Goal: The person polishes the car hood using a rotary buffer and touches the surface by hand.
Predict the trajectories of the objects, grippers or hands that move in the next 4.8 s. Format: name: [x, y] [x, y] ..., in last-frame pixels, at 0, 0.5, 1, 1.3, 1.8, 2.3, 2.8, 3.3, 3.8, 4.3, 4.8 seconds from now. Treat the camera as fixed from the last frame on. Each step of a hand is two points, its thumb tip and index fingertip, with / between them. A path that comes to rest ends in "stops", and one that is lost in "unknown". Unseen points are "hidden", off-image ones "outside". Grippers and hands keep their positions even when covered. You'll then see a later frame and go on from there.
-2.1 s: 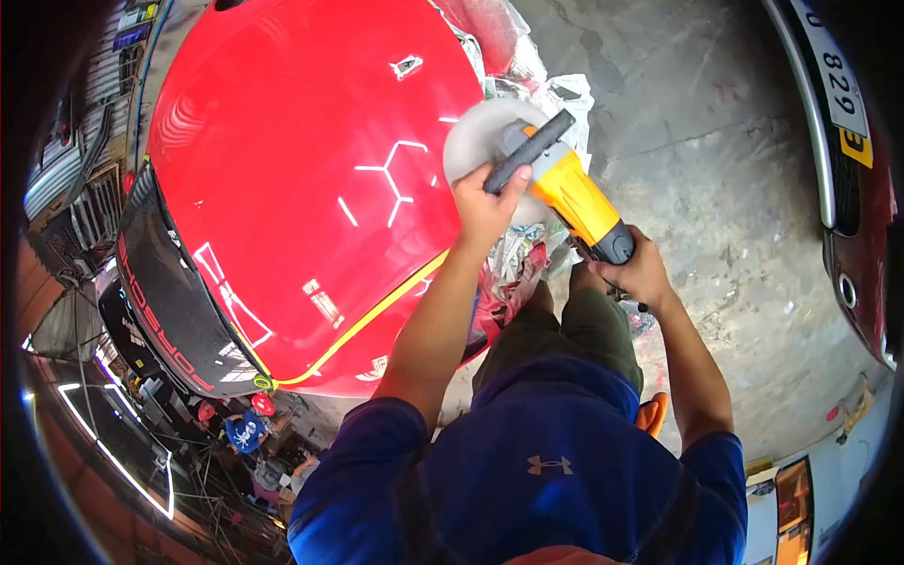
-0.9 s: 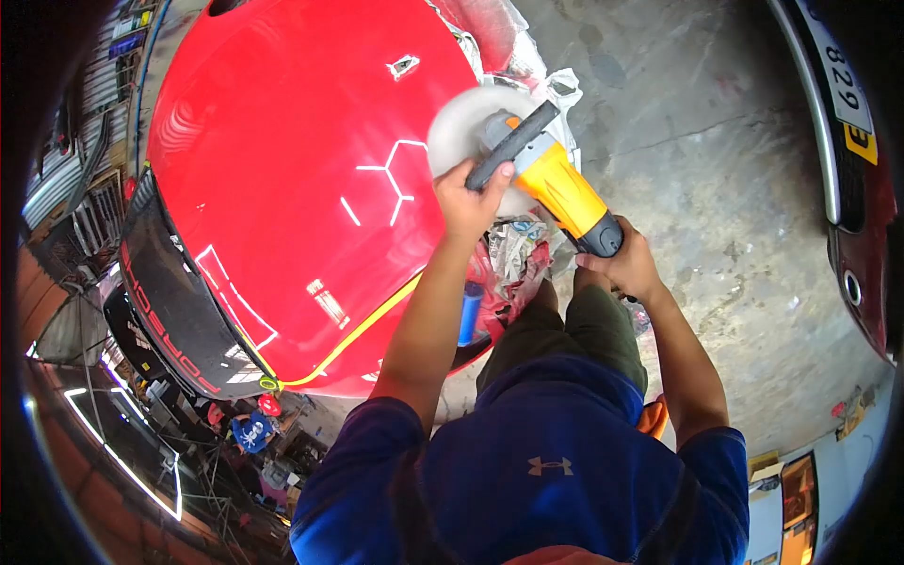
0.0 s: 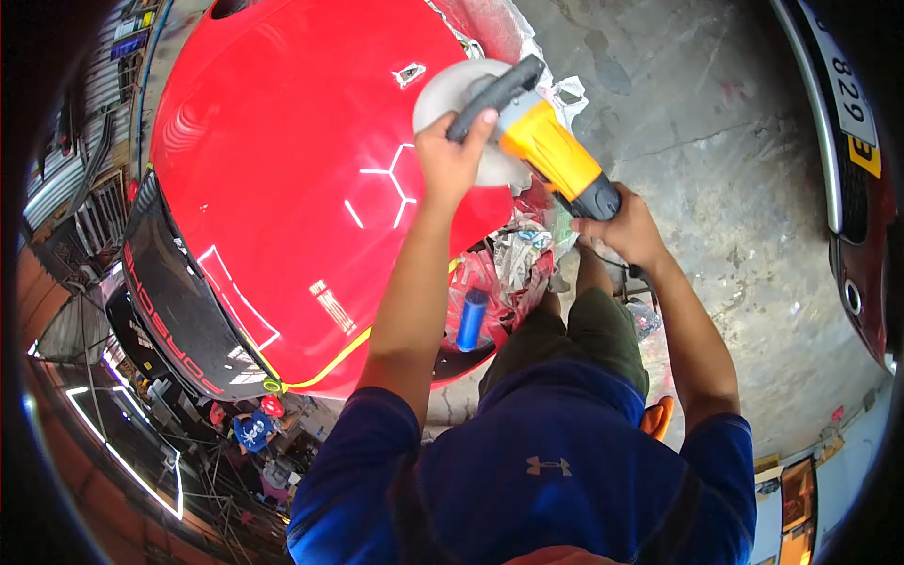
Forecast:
yellow rotary buffer with white pad: [528, 134] [552, 205] [564, 266] [550, 244] [417, 195] [282, 311] [278, 323] [350, 226] [347, 244] [270, 324] [281, 334]
left hand: [494, 114]/[474, 137] [531, 208]/[501, 225] [544, 281]/[515, 289] [519, 255]/[493, 268] [387, 169]/[371, 176] [248, 314]/[261, 312] [255, 341]/[272, 344] [306, 231]/[314, 231] [316, 238]/[318, 229] [249, 332]/[259, 328] [262, 350]/[279, 352]
right hand: [580, 227]/[600, 203] [590, 301]/[611, 266] [600, 342]/[621, 301] [593, 329]/[612, 284] [484, 271]/[504, 263] [333, 351]/[347, 312] [335, 354]/[325, 309] [442, 284]/[436, 241] [414, 322]/[429, 285] [322, 349]/[340, 332] [321, 348]/[345, 337]

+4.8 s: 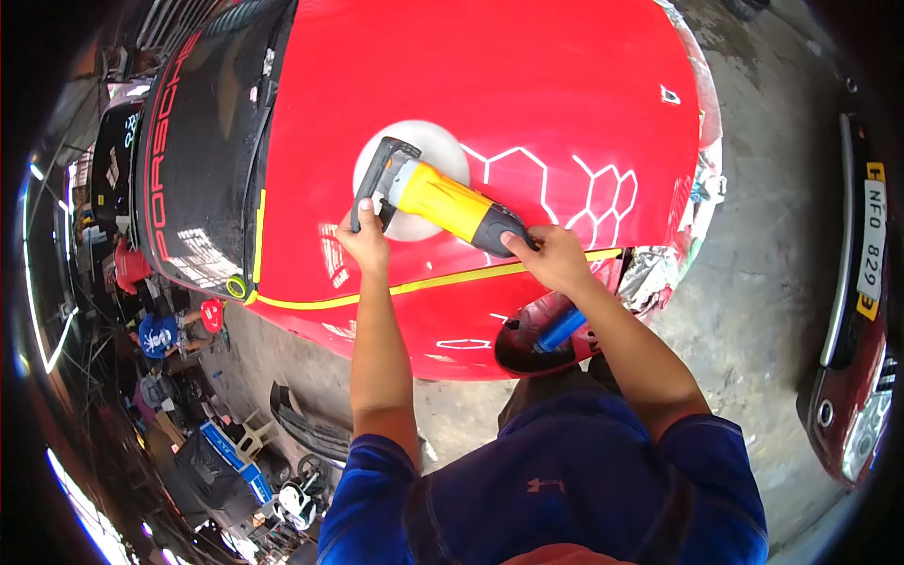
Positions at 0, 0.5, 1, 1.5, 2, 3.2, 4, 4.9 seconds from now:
yellow rotary buffer with white pad: [431, 194] [613, 169] [647, 195] [446, 195] [390, 227] [648, 155] [604, 189] [395, 229]
left hand: [363, 198]/[375, 221] [585, 147]/[564, 166] [652, 177]/[619, 177] [392, 184]/[394, 192] [322, 241]/[341, 262] [640, 133]/[610, 142] [616, 162]/[574, 160] [333, 225]/[342, 249]
right hand: [507, 238]/[526, 248] [672, 244]/[661, 260] [664, 287]/[656, 293] [517, 290]/[528, 265] [477, 283]/[481, 249] [678, 259]/[682, 243] [622, 302]/[621, 297] [479, 298]/[496, 268]

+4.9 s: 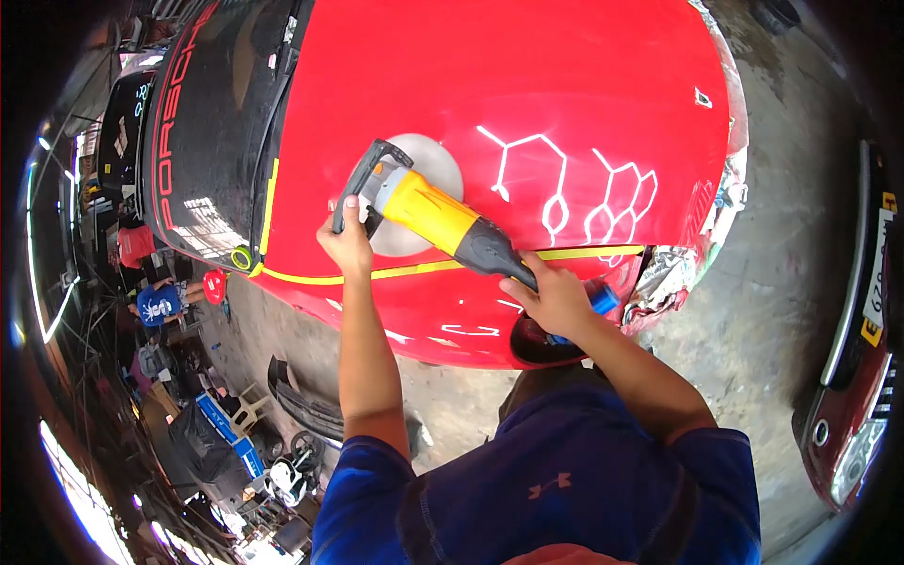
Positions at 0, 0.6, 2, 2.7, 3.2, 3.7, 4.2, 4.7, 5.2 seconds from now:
yellow rotary buffer with white pad: [421, 205] [649, 190] [602, 186] [658, 201] [547, 246] [743, 314] [762, 331] [759, 321] [748, 307]
left hand: [352, 196]/[360, 223] [631, 171]/[607, 185] [563, 183]/[549, 199] [648, 191]/[620, 194] [528, 256]/[494, 272] [719, 418]/[720, 362] [542, 132]/[479, 115] [632, 198]/[623, 144] [499, 135]/[446, 124]
right hand: [507, 284]/[524, 253] [698, 298]/[708, 280] [683, 283]/[693, 253] [694, 304]/[684, 313] [609, 347]/[609, 331] [727, 369]/[721, 328] [740, 380]/[743, 341] [749, 362]/[749, 328] [736, 352]/[733, 319]

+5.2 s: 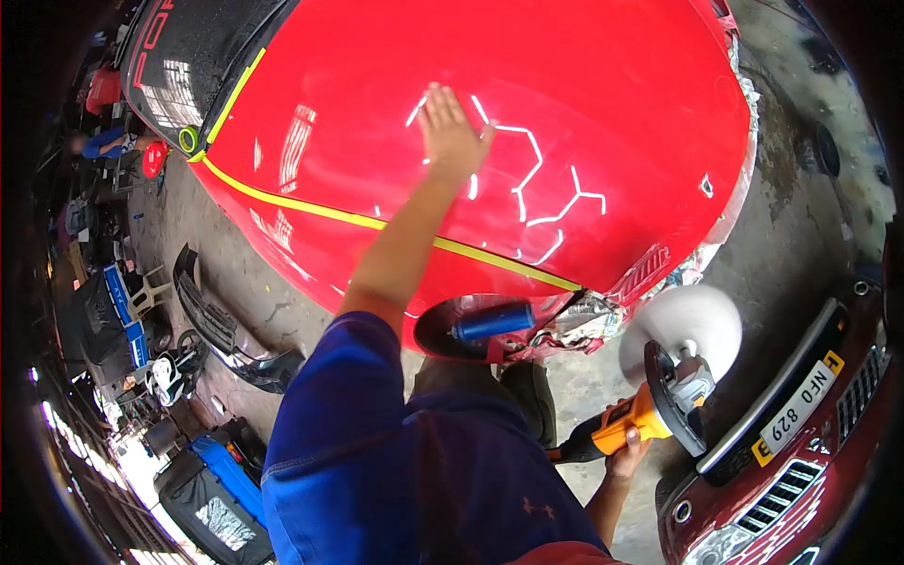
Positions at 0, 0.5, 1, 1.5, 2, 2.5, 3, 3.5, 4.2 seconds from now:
yellow rotary buffer with white pad: [658, 395] [657, 390] [648, 383] [583, 341] [481, 273] [395, 226] [556, 281] [505, 281] [500, 285]
left hand: [496, 123]/[449, 88] [566, 183]/[560, 127] [558, 195]/[543, 158] [613, 378]/[584, 343] [470, 258]/[443, 260] [347, 194]/[348, 211] [559, 265]/[530, 263] [490, 265]/[456, 268] [464, 270]/[446, 271]
right hand: [632, 431]/[640, 397] [628, 427]/[636, 399] [624, 418]/[630, 390] [589, 388]/[591, 360] [506, 375]/[523, 366] [435, 326]/[474, 314] [564, 379]/[580, 376] [519, 382]/[534, 372] [522, 387]/[545, 372]

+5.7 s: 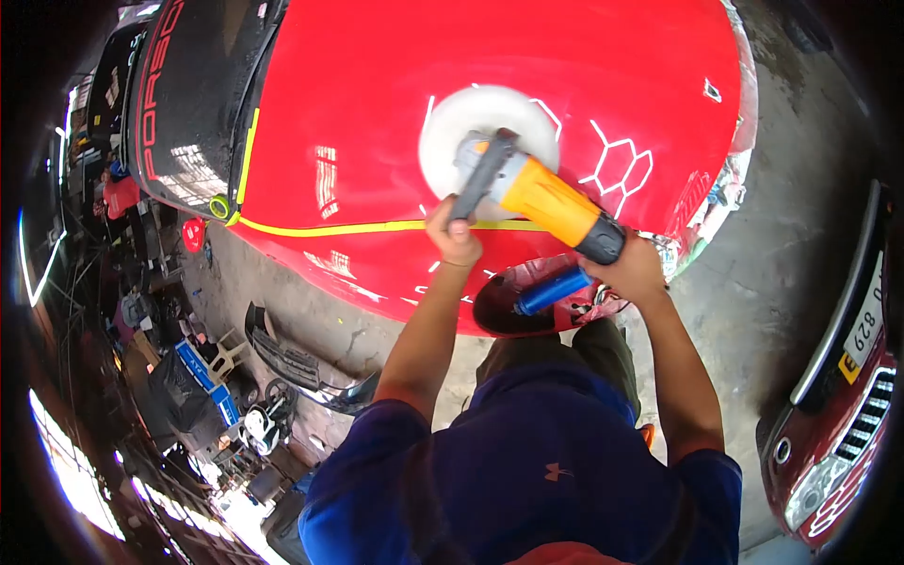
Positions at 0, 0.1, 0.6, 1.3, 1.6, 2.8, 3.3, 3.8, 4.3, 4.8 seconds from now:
yellow rotary buffer with white pad: [527, 188] [549, 184] [625, 192] [693, 243] [662, 266] [658, 283] [594, 274] [466, 261] [629, 291] [461, 260]
left hand: [459, 226]/[468, 216] [487, 223]/[490, 212] [597, 219]/[569, 209] [710, 247]/[683, 225] [684, 264]/[658, 244] [662, 275]/[637, 270] [582, 265]/[551, 282] [397, 251]/[411, 269] [626, 274]/[593, 287] [382, 248]/[398, 267]
right hand: [586, 263]/[617, 237] [604, 264]/[633, 240] [656, 278]/[677, 260] [669, 328]/[674, 334] [635, 353]/[640, 362] [678, 358]/[669, 371] [635, 358]/[646, 364] [536, 337]/[547, 317] [659, 374]/[670, 386] [523, 340]/[541, 324]

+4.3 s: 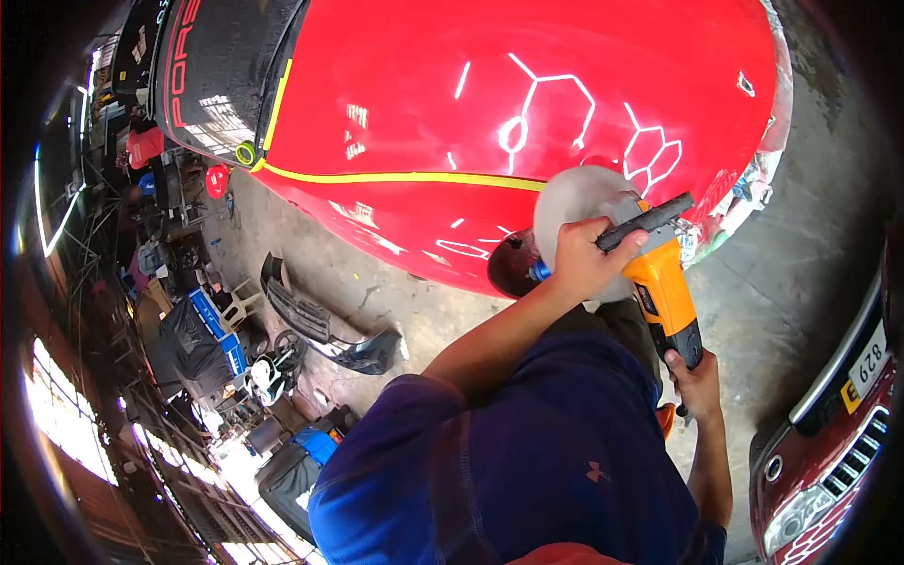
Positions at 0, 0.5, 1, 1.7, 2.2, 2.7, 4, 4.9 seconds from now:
yellow rotary buffer with white pad: [644, 260] [479, 206] [636, 262] [605, 257] [710, 293] [622, 251] [606, 238] [758, 238]
left hand: [642, 239]/[608, 249] [403, 187]/[416, 209] [619, 246]/[595, 250] [557, 236]/[545, 245] [735, 288]/[709, 277] [599, 230]/[576, 236] [566, 221]/[541, 232] [773, 208]/[744, 201]
right hand: [666, 352]/[676, 368] [533, 293]/[553, 282] [649, 352]/[655, 344] [622, 344]/[635, 332] [673, 361]/[666, 371] [638, 334]/[633, 329] [633, 324]/[626, 325] [748, 313]/[718, 324]

